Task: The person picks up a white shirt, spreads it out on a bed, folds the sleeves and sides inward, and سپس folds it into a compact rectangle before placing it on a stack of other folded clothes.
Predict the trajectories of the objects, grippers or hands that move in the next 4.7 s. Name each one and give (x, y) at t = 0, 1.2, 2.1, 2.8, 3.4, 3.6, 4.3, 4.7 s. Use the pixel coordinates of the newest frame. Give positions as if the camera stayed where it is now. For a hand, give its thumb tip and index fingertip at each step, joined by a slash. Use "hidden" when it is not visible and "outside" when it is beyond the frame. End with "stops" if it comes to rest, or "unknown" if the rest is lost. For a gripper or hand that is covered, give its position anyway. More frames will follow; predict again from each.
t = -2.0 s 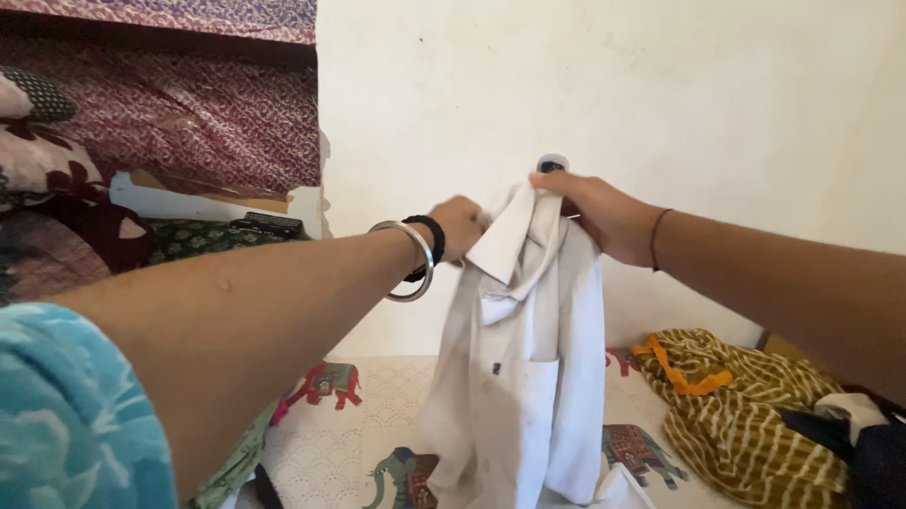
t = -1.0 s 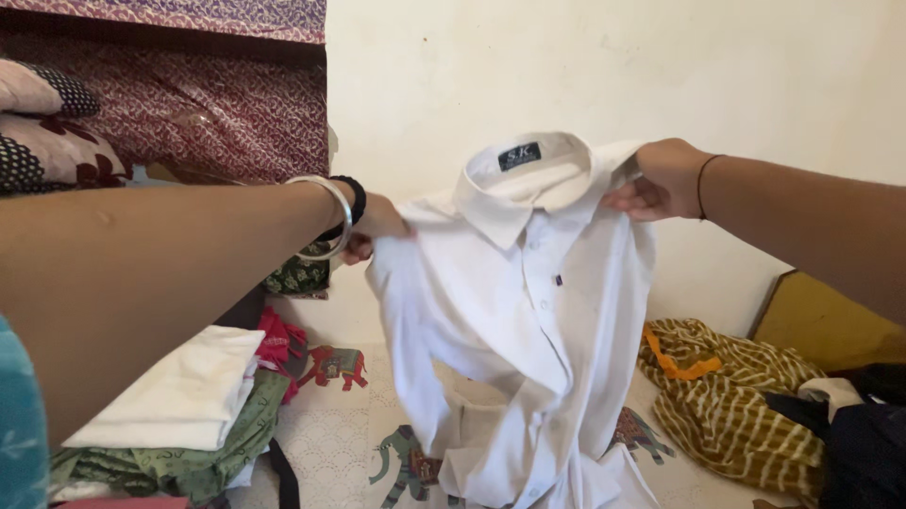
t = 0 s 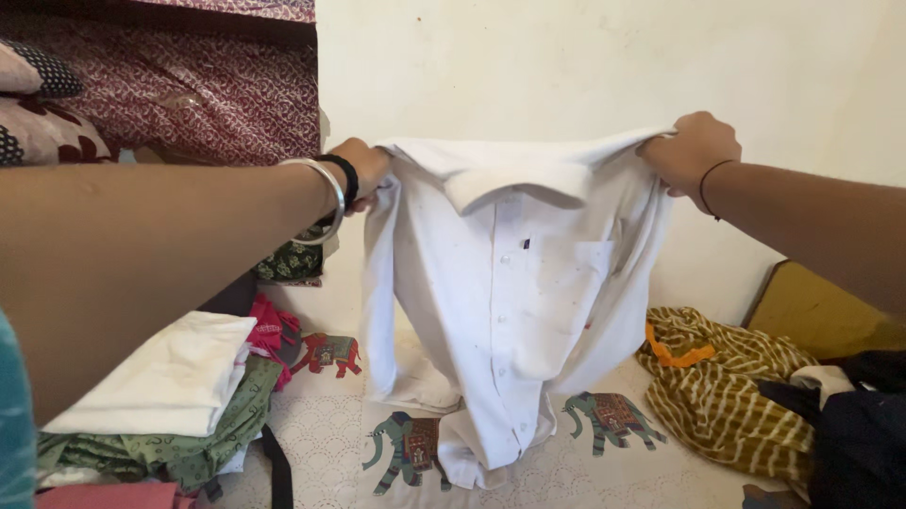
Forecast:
white button-up shirt: (512, 297) (511, 233) (507, 290) (497, 222) (509, 288) (511, 329) (504, 416) (488, 506)
left hand: (385, 158)/(382, 183) (382, 102)/(382, 62) (401, 187)/(388, 204) (402, 106)/(386, 83) (392, 182)/(387, 205) (390, 259)/(381, 261) (374, 410)/(406, 403) outside
right hand: (642, 146)/(658, 156) (691, 61)/(673, 63) (656, 173)/(674, 182) (680, 80)/(673, 67) (659, 196)/(668, 200) (646, 262)/(655, 271) (669, 422)/(657, 428) outside

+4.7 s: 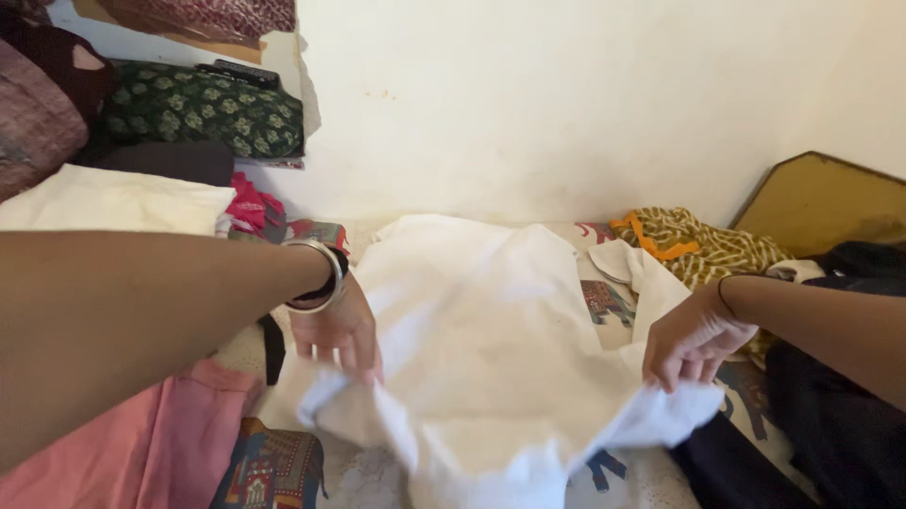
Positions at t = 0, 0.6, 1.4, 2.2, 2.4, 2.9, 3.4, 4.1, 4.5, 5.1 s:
white button-up shirt: (484, 361) (478, 354) (470, 349) (475, 362) (475, 360) (468, 318) (460, 334) (465, 359) (464, 358) (471, 363)
left hand: (361, 374)/(371, 388) (393, 265)/(379, 269) (375, 263)/(388, 258) (374, 277)/(363, 289) (373, 281)/(361, 286) (395, 211)/(384, 186) (361, 278)/(348, 260) (324, 321)/(304, 291) (269, 341)/(271, 333) (348, 384)/(353, 346)
right hand: (666, 387)/(650, 395) (593, 293)/(591, 301) (578, 286)/(570, 284) (584, 294)/(591, 303) (580, 296)/(585, 300) (573, 223)/(576, 215) (562, 288)/(574, 275) (596, 354)/(617, 356) (609, 356)/(615, 341) (590, 379)/(588, 364)

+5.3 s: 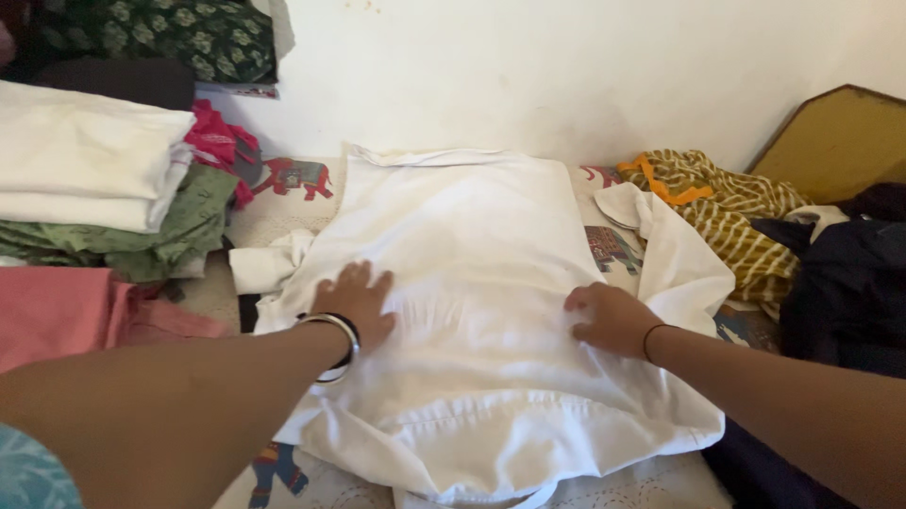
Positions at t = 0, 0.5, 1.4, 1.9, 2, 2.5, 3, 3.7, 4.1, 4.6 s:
white button-up shirt: (467, 311) (467, 313) (478, 320) (454, 324) (447, 327) (455, 308) (453, 298) (460, 287) (463, 279) (473, 275)
left hand: (392, 318)/(386, 272) (513, 329)/(499, 294) (481, 199)/(498, 224) (368, 185)/(376, 192) (349, 180)/(349, 198) (502, 243)/(495, 244) (526, 267)/(520, 268) (493, 176)/(495, 176) (515, 180)/(524, 162) (506, 189)/(513, 168)
right hand: (580, 334)/(574, 314) (673, 284)/(681, 274) (538, 243)/(520, 254) (524, 342)/(509, 337) (501, 362)/(515, 349) (565, 250)/(557, 251) (549, 230)/(541, 226) (547, 185)/(542, 201) (533, 186)/(532, 194) (531, 177)/(539, 158)

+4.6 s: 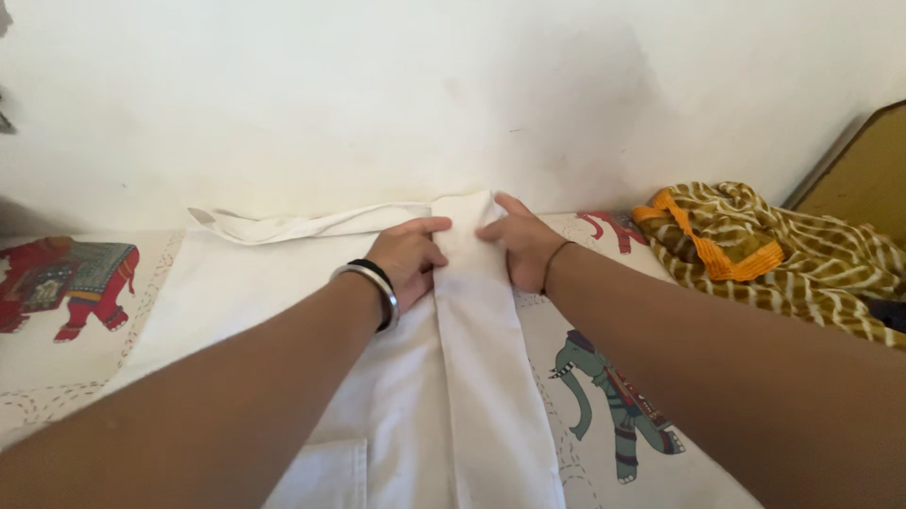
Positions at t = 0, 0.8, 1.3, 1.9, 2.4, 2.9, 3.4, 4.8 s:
white button-up shirt: (403, 396) (373, 430) outside outside outside outside outside (372, 460)
left hand: (446, 257)/(456, 220) (449, 289)/(427, 271) outside/(367, 429) (296, 360)/(300, 362) (368, 21)/(378, 28) outside/(396, 467) (408, 408)/(323, 375) (397, 274)/(389, 294)
right hand: (485, 231)/(495, 201) (495, 261)/(499, 272) (515, 399)/(515, 400) outside outside outside (491, 460)/(504, 492) (451, 302)/(453, 304)

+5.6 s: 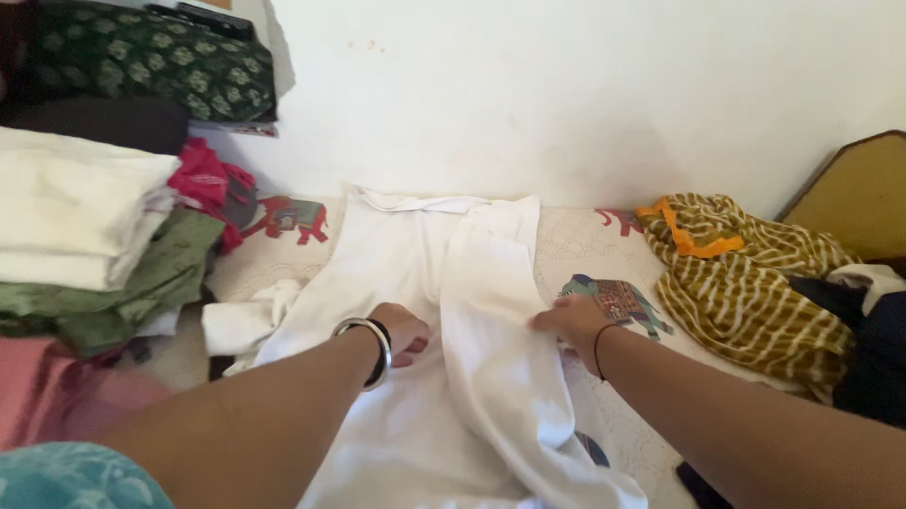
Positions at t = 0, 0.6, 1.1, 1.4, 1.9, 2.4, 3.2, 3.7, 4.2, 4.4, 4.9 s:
white button-up shirt: (439, 368) (430, 379) (434, 389) (437, 399) (428, 390) (423, 403) (415, 402) (406, 419) (436, 395) (440, 393) (450, 399)
left hand: (429, 333)/(429, 335) (326, 396)/(273, 334) (314, 393)/(296, 380) (316, 396)/(289, 388) (235, 348)/(201, 332) (271, 233)/(271, 248) (251, 285)/(227, 271) (382, 170)/(384, 175) (351, 412)/(332, 392) (348, 409)/(346, 378) (391, 402)/(382, 411)
right hand: (528, 323)/(542, 320) (543, 406)/(571, 418) (577, 439)/(577, 430) (587, 460)/(584, 467) (483, 360)/(483, 364) (443, 356)/(441, 356) (422, 369)/(422, 372) (359, 295)/(361, 257) (540, 331)/(545, 335) (528, 341)/(532, 345) (619, 308)/(621, 313)

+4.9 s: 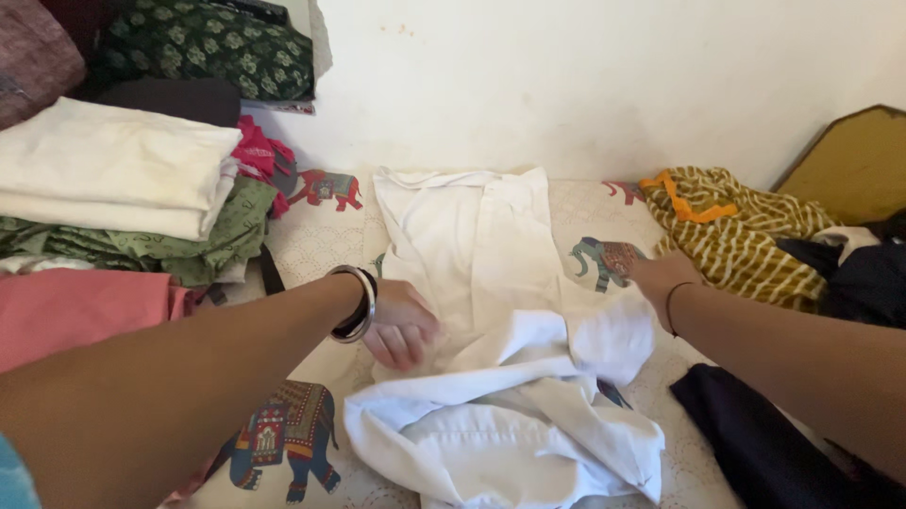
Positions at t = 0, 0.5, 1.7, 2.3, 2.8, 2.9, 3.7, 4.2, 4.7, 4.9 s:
white button-up shirt: (478, 342) (481, 348) (474, 316) (487, 313) (493, 335) (494, 337) (501, 354) (496, 355) stops
left hand: (432, 336)/(424, 345) (414, 276)/(409, 240) (435, 208)/(440, 199) (432, 220)/(421, 214) (435, 295)/(421, 285) (434, 316)/(417, 310) (427, 354)/(408, 356) (429, 421)/(440, 398) (414, 381)/(414, 390) (419, 339)/(420, 365)
right hand: (630, 271)/(632, 276) (460, 286)/(452, 291) (450, 217)/(450, 227) (465, 226)/(464, 238) (457, 279)/(459, 294) (462, 287)/(465, 298) (608, 319)/(643, 294) (619, 291)/(625, 296) (570, 199)/(554, 205) (569, 295)/(563, 286)

